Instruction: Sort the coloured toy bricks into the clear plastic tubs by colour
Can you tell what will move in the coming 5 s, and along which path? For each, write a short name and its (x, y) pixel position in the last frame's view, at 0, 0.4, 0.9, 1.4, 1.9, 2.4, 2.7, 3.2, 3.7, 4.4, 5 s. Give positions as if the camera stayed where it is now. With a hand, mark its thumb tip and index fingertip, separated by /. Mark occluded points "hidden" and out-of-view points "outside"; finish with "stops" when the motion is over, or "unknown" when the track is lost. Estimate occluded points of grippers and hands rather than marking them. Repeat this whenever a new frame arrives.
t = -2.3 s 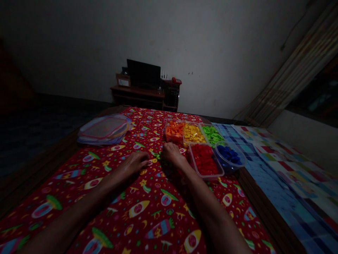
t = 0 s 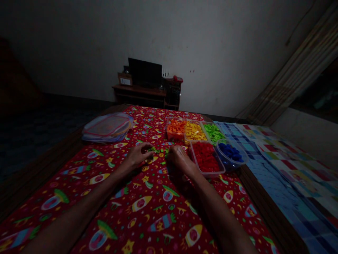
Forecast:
large handful of green bricks: (163, 152) (164, 151) (160, 154) (169, 148) (215, 129) hidden hidden hidden hidden hidden hidden
small handful of green bricks: hidden hidden hidden (161, 150) (161, 150) (161, 150) (159, 151) (161, 150) (166, 152) (167, 150) (168, 148)
left hand: (155, 153)/(153, 149) (154, 149)/(151, 147) (158, 155)/(160, 151) (153, 149)/(157, 143) (153, 157)/(158, 151) (154, 157)/(159, 151) (154, 156)/(158, 153) (156, 156)/(161, 154) (151, 146)/(151, 144) (161, 156)/(163, 155) (145, 148)/(146, 150)

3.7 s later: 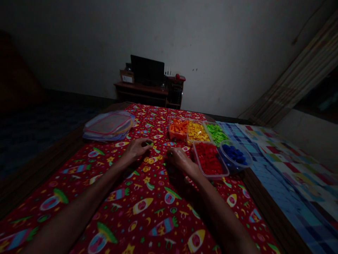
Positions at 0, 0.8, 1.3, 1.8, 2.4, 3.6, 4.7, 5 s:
small handful of green bricks: (169, 154) (171, 151) (172, 150) (196, 139) (215, 132) hidden hidden hidden
left hand: (153, 146)/(153, 144) (164, 157)/(165, 156) (146, 148)/(148, 150) (144, 159)/(145, 160) (147, 154)/(147, 156) (147, 154)/(148, 156) (138, 150)/(143, 144) (140, 150)/(144, 145)
right hand: (169, 158)/(169, 161) (162, 147)/(160, 152) (168, 151)/(166, 153) (155, 157)/(156, 156) (214, 133)/(212, 135) (160, 149)/(161, 152) (160, 165)/(154, 161) (155, 163)/(152, 164)

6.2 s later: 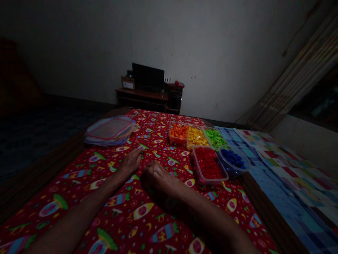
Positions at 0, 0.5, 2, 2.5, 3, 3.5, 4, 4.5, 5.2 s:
right hand: (147, 179)/(144, 178) (159, 168)/(158, 172) unknown

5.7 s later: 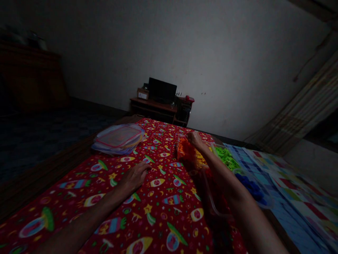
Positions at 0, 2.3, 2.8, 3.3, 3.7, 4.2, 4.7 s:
right hand: (190, 138)/(188, 140) (192, 144)/(190, 146) (191, 138)/(190, 141) (191, 143)/(189, 145) (193, 143)/(192, 145) (189, 152)/(190, 155) (190, 156)/(187, 159)

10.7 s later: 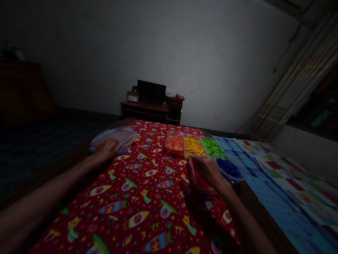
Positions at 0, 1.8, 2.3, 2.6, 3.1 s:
clear lid with pink rim: (115, 138) (175, 147) (174, 150) stops
left hand: (122, 147)/(119, 148) (159, 152)/(162, 149) (158, 152)/(158, 150) (158, 153)/(157, 152) (153, 155)/(158, 151)
right hand: (196, 164)/(190, 158) (208, 182)/(201, 168) (216, 198)/(203, 191) (197, 193)/(190, 182) (193, 189)/(186, 181)

